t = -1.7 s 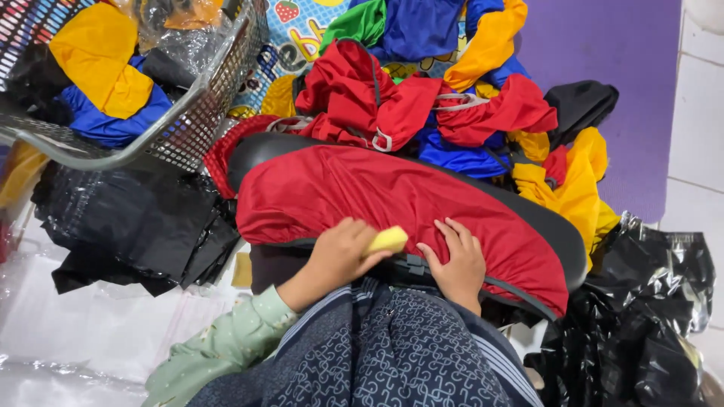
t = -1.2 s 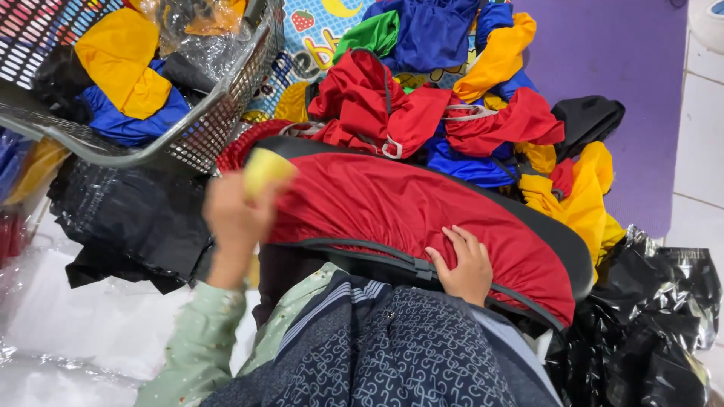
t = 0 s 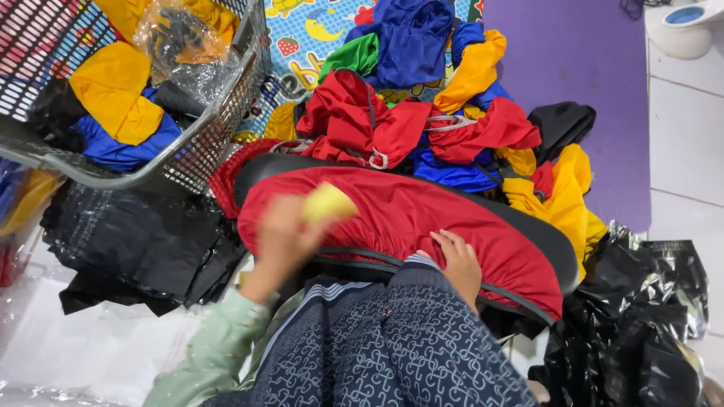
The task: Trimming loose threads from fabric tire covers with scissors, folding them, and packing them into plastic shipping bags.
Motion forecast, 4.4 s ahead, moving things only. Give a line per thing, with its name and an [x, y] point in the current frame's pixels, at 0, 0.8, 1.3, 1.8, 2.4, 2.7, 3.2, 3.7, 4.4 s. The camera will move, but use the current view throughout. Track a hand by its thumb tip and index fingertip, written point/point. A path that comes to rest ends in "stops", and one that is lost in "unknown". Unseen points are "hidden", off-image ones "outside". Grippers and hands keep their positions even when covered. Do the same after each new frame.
red fabric cover with gray trim: [402, 224] [389, 225] [397, 228] [372, 224] [374, 226] [373, 224] [373, 221] [381, 224] [402, 228]
yellow sponge: [328, 205] [462, 319] [468, 339] [438, 307] [481, 259] [513, 242] [505, 232] [448, 243] [447, 244]
left hand: [331, 220]/[307, 210] [457, 325]/[450, 301] [460, 347]/[457, 321] [440, 318]/[433, 296] [443, 295]/[446, 272] [441, 288]/[445, 271] [440, 287]/[447, 268] [284, 246]/[249, 225] [342, 227]/[345, 222]
right hand: [418, 255]/[432, 234] [549, 307]/[586, 321] [519, 271]/[550, 274] [458, 255]/[441, 241] [484, 258]/[500, 268] [495, 246]/[521, 249] [487, 234]/[510, 241] [416, 257]/[459, 235] [416, 259]/[454, 223]

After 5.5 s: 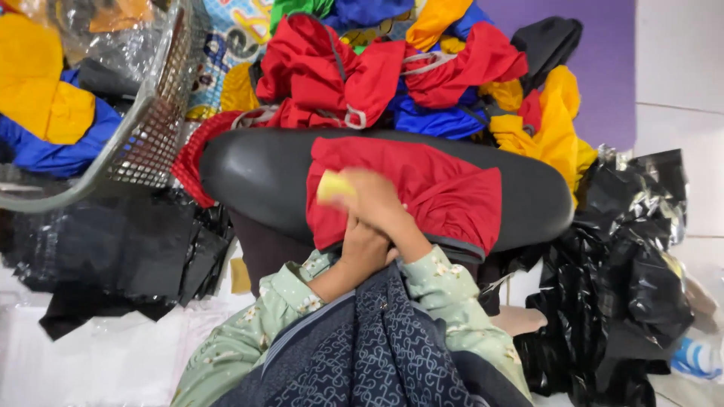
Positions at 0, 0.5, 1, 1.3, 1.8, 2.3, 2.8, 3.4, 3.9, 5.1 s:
red fabric cover with gray trim: [409, 194] [396, 192] [375, 194] [367, 193] [366, 192] [369, 189] [357, 201] [356, 196] [403, 179] [408, 207]
yellow sponge: [335, 189] [497, 254] [410, 233] [437, 205] [431, 163] [500, 168] [412, 170] [376, 175] [413, 206] [521, 347]
left hand: [414, 244]/[401, 216] [420, 245]/[436, 224] [425, 267]/[425, 259] [424, 269]/[437, 258] [411, 251]/[413, 237] [330, 228]/[323, 213] [312, 223]/[288, 204] [324, 223]/[301, 198] [406, 251]/[405, 253] [399, 265]/[404, 264]
right hand: [337, 200]/[342, 185] [494, 248]/[514, 235] [399, 229]/[395, 213] [444, 196]/[415, 193] [424, 165]/[434, 164] [490, 174]/[500, 172] [400, 173]/[420, 176] [373, 181]/[389, 178] [419, 218]/[427, 205] [542, 299]/[570, 299]

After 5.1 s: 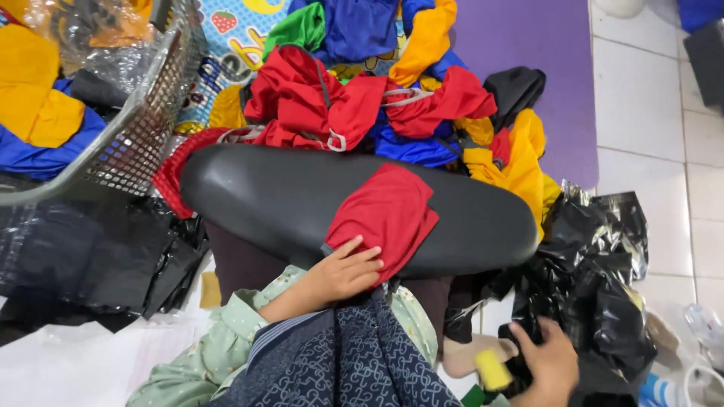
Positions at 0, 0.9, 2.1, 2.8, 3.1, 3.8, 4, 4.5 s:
red fabric cover with gray trim: [382, 220] [408, 231] [396, 224] [404, 202] [403, 219] [404, 224] [390, 222] [386, 214]
yellow sponge: [492, 369] hidden [520, 332] [374, 223] [477, 228] [359, 234] [416, 192] [489, 246]
left hand: [372, 276]/[376, 275] [404, 216]/[405, 184] [380, 207]/[380, 182] [376, 211]/[372, 171] [381, 232]/[389, 227] [383, 250]/[383, 254] [387, 244]/[390, 244] [378, 236]/[385, 231]
right hand: [512, 320]/[539, 321] [501, 278]/[505, 281] [528, 304]/[522, 313] [386, 210]/[391, 203] [497, 208]/[487, 208] [359, 213]/[363, 206] [419, 175]/[427, 180] [451, 225]/[464, 207]

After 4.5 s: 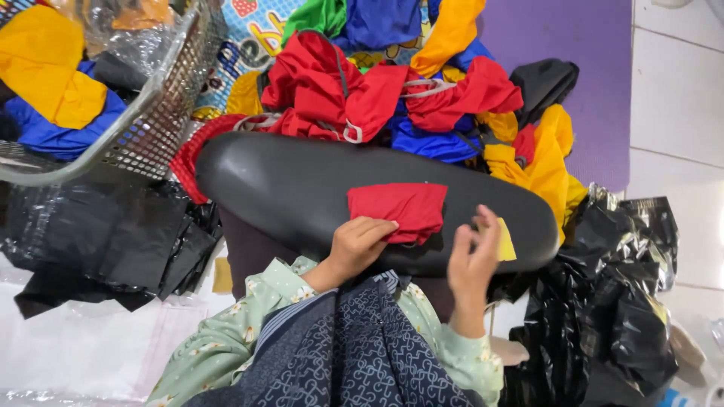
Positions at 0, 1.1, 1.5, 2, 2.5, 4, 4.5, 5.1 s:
red fabric cover with gray trim: [398, 210] [404, 231] [400, 239] [399, 236] [401, 237] [405, 239] [401, 238] [384, 251]
clear plastic bag: hidden hidden hidden [176, 335] [168, 331] [244, 215] [314, 196] [376, 227]
left hand: [389, 231]/[397, 227] [213, 183]/[193, 180] [161, 208]/[152, 206] [141, 323]/[104, 335] [108, 338]/[122, 342] [214, 180]/[239, 176] [325, 175]/[317, 164] [389, 228]/[385, 204]
right hand: [465, 225]/[480, 207] [412, 235]/[454, 202] [405, 245]/[447, 212] [407, 240]/[447, 212] [411, 241]/[445, 215] [417, 242]/[450, 215] [415, 240]/[447, 212] [406, 229]/[394, 214]

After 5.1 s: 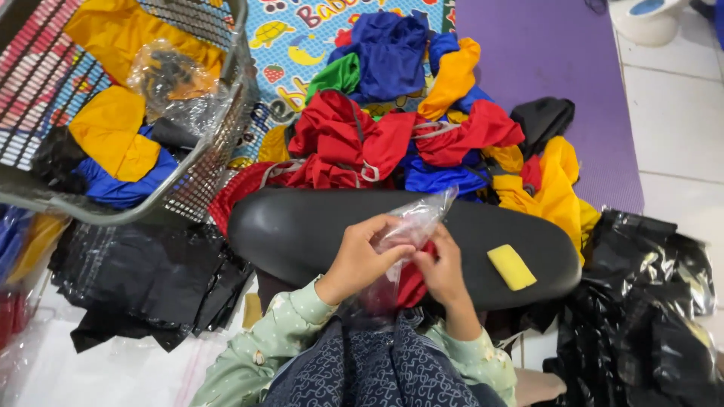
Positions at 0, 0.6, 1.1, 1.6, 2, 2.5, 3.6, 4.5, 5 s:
red fabric cover with gray trim: [405, 271] [393, 281] [403, 270] [418, 263] [423, 264] [402, 268] [450, 274] [520, 285] [498, 251]
clear plastic bag: [396, 249] [387, 253] [411, 248] [421, 239] [419, 237] [390, 204] [330, 177] [300, 213] [334, 236]
clear plastic bag: hidden hidden [343, 226] [171, 303] [206, 325] stops
left hand: [407, 247]/[403, 226] [405, 251]/[401, 230] [331, 220]/[323, 209] [167, 316]/[137, 315] [341, 259]/[338, 225] [375, 239]/[369, 206] [325, 200]/[327, 203] [395, 253]/[404, 242] [405, 257]/[397, 255]
right hand: [423, 248]/[411, 237] [402, 245]/[399, 251] [443, 238]/[441, 246] [458, 232]/[458, 243] [454, 233]/[457, 244] [409, 270]/[430, 247] [449, 280]/[469, 252] [520, 293]/[567, 271] [494, 264]/[533, 247]

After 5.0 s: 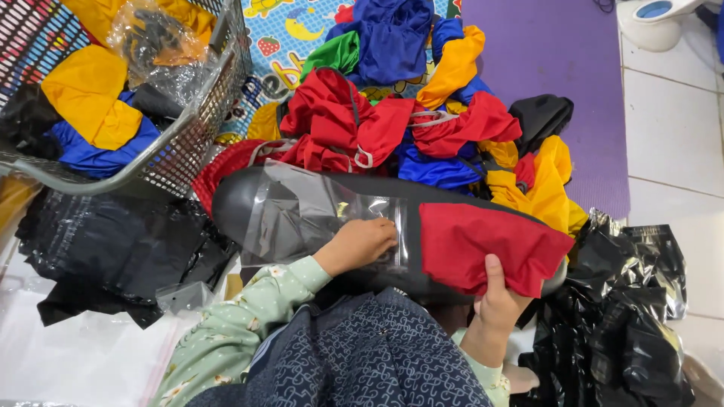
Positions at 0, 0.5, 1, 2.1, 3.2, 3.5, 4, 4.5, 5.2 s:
red fabric cover with gray trim: [489, 246] [433, 240] [429, 239] [379, 270] [341, 212] [348, 212] [370, 233] [349, 187] [339, 184]
clear plastic bag: [322, 220] [315, 221] [312, 220] [317, 202] [332, 204] [335, 206] [363, 220] [356, 222] [344, 223]
left hand: [393, 246]/[385, 245] [382, 239]/[380, 237] [380, 227]/[384, 226] [388, 228]/[391, 225] [403, 257]/[406, 249] [366, 296]/[372, 276] [367, 306]/[376, 304] [367, 310]/[366, 309] [341, 259]/[347, 263]
right hand: [483, 259]/[524, 245] [442, 242]/[483, 219] [442, 243]/[443, 220] [383, 261]/[388, 242] [366, 247]/[361, 234] [369, 271]/[368, 222] [386, 287]/[378, 261] [363, 235]/[351, 214] [372, 281]/[399, 224]

